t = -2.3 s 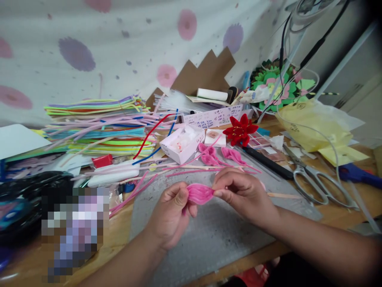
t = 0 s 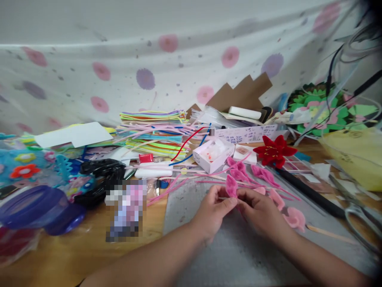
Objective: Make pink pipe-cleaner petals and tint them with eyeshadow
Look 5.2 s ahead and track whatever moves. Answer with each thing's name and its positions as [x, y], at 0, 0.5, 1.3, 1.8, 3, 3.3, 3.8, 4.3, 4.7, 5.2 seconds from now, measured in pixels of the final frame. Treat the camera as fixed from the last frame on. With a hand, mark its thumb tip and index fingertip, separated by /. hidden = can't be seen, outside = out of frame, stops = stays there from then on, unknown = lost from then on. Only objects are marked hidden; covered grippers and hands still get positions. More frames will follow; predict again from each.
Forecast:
pink pipe-cleaner petal: [231, 187] [243, 194] [213, 175] [218, 173] [216, 184] [218, 186] [227, 182] [229, 185] [223, 181] [229, 188]
pink pipe-cleaner petal: [258, 171] [258, 171] [258, 171] [258, 170] [231, 179] [241, 188] [244, 187] [259, 192] [247, 184] [250, 191]
left hand: [237, 199]/[233, 195] [245, 207]/[243, 210] [223, 184]/[221, 183] [224, 184]/[224, 183] [231, 195]/[233, 205] [238, 196]/[243, 197] [236, 196]/[230, 210] [243, 204]/[244, 218] [235, 197]/[235, 210] [243, 207]/[240, 212]
right hand: [234, 200]/[233, 203] [234, 216]/[241, 228] [275, 173]/[269, 175] [266, 176]/[273, 182] [229, 200]/[231, 210] [230, 203]/[232, 207] [233, 207]/[233, 201] [246, 200]/[244, 210] [244, 201]/[241, 204] [242, 194]/[242, 202]

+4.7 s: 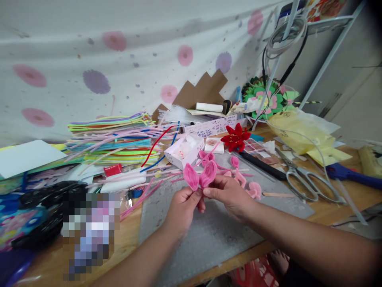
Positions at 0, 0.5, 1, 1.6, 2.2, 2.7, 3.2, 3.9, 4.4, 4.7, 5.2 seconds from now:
pink pipe-cleaner petal: [191, 176] [196, 181] [194, 183] [196, 184] [195, 188] [195, 185] [192, 185] [194, 185] stops
pink pipe-cleaner petal: [208, 173] [212, 179] [216, 183] [217, 184] [217, 189] [217, 186] [214, 183] [213, 188] [213, 197] [210, 197] [207, 198]
left hand: [202, 188]/[205, 200] [209, 195]/[208, 200] [210, 198]/[215, 207] [210, 197]/[207, 209] [210, 202]/[213, 220] [209, 198]/[212, 215] [207, 195]/[209, 213] [208, 198]/[210, 210] [205, 192]/[208, 204] [206, 195]/[207, 206] [204, 194]/[204, 206]
right hand: [204, 189]/[205, 193] [204, 183]/[207, 191] [208, 184]/[219, 201] [207, 185]/[214, 194] [204, 187]/[207, 200] [204, 184]/[208, 205] [203, 180]/[206, 201] [207, 175]/[213, 192] [204, 192]/[217, 202] [203, 190]/[214, 202] [202, 194]/[213, 202]

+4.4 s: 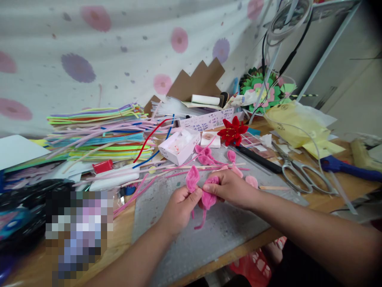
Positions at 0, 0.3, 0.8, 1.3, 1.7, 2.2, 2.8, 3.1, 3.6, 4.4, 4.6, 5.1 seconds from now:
pink pipe-cleaner petal: [192, 179] [190, 179] [189, 178] [186, 176] [188, 177] [196, 182] [201, 187] [198, 185] [199, 184] [199, 181] [197, 181] [197, 179]
pink pipe-cleaner petal: [209, 193] [206, 193] [203, 194] [200, 198] [202, 198] [201, 209] [200, 219] [202, 215] [204, 206] [204, 202] stops
left hand: [201, 188]/[204, 200] [202, 191]/[202, 202] [200, 190]/[200, 202] [195, 188]/[196, 200] [199, 188]/[198, 202] [210, 196]/[208, 197] [213, 204]/[211, 204] [212, 200]/[210, 204] [205, 193]/[203, 202] [206, 191]/[204, 201] [203, 190]/[202, 197] [199, 190]/[198, 203]
right hand: [200, 188]/[213, 198] [198, 186]/[210, 198] [197, 190]/[210, 198] [201, 189]/[215, 195] [206, 184]/[198, 180] [212, 196]/[204, 198] [214, 203]/[212, 212] [213, 198]/[209, 202] [210, 191]/[213, 196] [209, 186]/[208, 189] stops

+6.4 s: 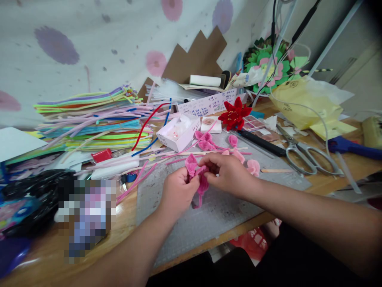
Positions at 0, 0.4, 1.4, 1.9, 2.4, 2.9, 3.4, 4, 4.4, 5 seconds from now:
pink pipe-cleaner petal: [192, 165] [192, 166] hidden hidden [199, 173] [201, 179] [195, 172] [195, 172] [195, 172] hidden
pink pipe-cleaner petal: [202, 183] [202, 184] [207, 173] [209, 174] [210, 176] [210, 176] [210, 176] [210, 176] [210, 176] hidden
pink pipe-cleaner petal: [233, 140] [233, 140] [233, 140] [233, 140] [233, 140] [233, 140] [234, 132] [237, 130] [216, 145] [204, 163]
left hand: [200, 175]/[200, 180] [201, 177]/[202, 181] [214, 189]/[214, 194] [205, 181]/[211, 190] [197, 172]/[196, 183] [197, 176]/[201, 174] [190, 170]/[191, 174] [188, 168]/[189, 173] [195, 169]/[197, 168] [203, 176]/[203, 176]
right hand: [208, 174]/[199, 169] [208, 176]/[198, 169] [199, 172]/[205, 181] [201, 165]/[206, 173] [226, 156]/[221, 158] [215, 179]/[215, 179] [242, 138]/[231, 138] [248, 137]/[246, 131] [226, 156]/[231, 155] [203, 188]/[208, 189]

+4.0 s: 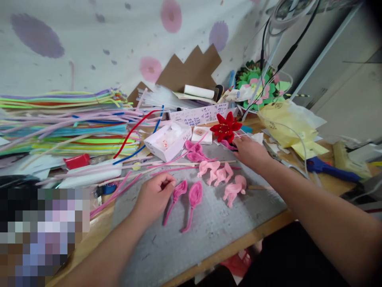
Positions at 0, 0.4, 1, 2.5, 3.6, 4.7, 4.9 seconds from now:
pink pipe-cleaner petal: [227, 144] [205, 162] [190, 181] [179, 194] [182, 214] [181, 215] [178, 213]
left hand: [175, 183]/[176, 189] [181, 186]/[183, 185] [189, 197]/[189, 195] [182, 186]/[181, 193] [189, 200]/[193, 215] [194, 200]/[192, 215] [185, 202]/[190, 218]
right hand: [236, 152]/[235, 146] [214, 174]/[219, 174] [188, 209]/[193, 211] [190, 205]/[192, 198] [199, 200]/[197, 204] [222, 200]/[217, 206] [219, 188]/[217, 193]

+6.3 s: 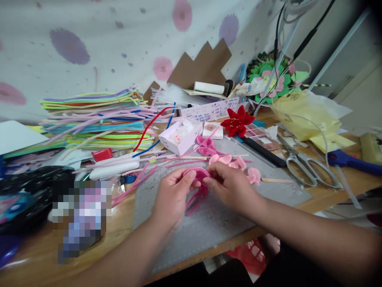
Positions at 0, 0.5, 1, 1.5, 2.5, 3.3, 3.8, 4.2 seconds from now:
pink pipe-cleaner petal: [198, 175] [188, 180] [192, 174] [194, 174] [205, 190] [202, 185] [196, 213] [209, 197]
left hand: [196, 171]/[199, 172] [184, 165]/[190, 169] [192, 169]/[195, 175] [190, 172]/[194, 169] [211, 197]/[210, 202] [212, 190]/[211, 196] [215, 196]/[206, 206] [220, 203]/[223, 216]
right hand: [205, 179]/[208, 181] [190, 191]/[198, 202] [197, 184]/[206, 192] [197, 181]/[199, 190] [213, 192]/[217, 194] [214, 182]/[202, 180] [201, 190]/[199, 188] [204, 187]/[221, 198]

